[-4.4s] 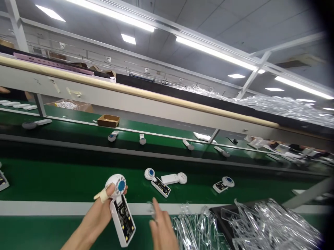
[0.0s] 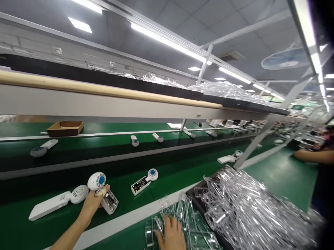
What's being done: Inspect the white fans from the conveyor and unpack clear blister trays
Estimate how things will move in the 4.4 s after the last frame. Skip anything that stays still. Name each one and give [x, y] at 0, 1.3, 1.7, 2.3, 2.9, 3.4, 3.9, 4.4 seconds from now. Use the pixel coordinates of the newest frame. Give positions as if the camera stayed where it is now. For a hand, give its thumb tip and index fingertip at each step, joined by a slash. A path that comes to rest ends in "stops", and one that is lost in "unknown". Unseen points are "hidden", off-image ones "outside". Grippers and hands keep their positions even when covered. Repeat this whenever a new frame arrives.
white handheld fan: [103, 193] [49, 210] stops
white handheld fan: [58, 202] outside outside [120, 231] [136, 183] stops
white handheld fan: [145, 182] [145, 182] [145, 182] [145, 182] [99, 193] [81, 216] outside hidden
clear plastic cover: [109, 202] [34, 232] [34, 232] [34, 232] [34, 232] [34, 232] [34, 232] hidden
clear plastic cover: hidden hidden hidden hidden [171, 218] [174, 221] [120, 238] outside
left hand: [108, 184]/[105, 187] [76, 216]/[90, 199] [93, 245]/[99, 228] [125, 208]/[122, 206] [106, 184]/[102, 178] [84, 216]/[91, 200] [78, 204]/[76, 200] [97, 213]/[96, 203]

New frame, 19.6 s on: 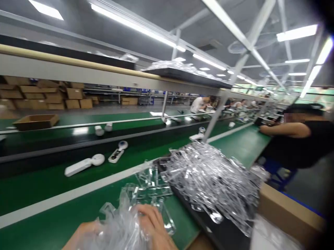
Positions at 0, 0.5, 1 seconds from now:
bundle of bagged clear trays: [117, 229] [49, 239] [66, 218]
right hand: [121, 231]/[116, 220] outside/[65, 226] [63, 217]/[90, 190]

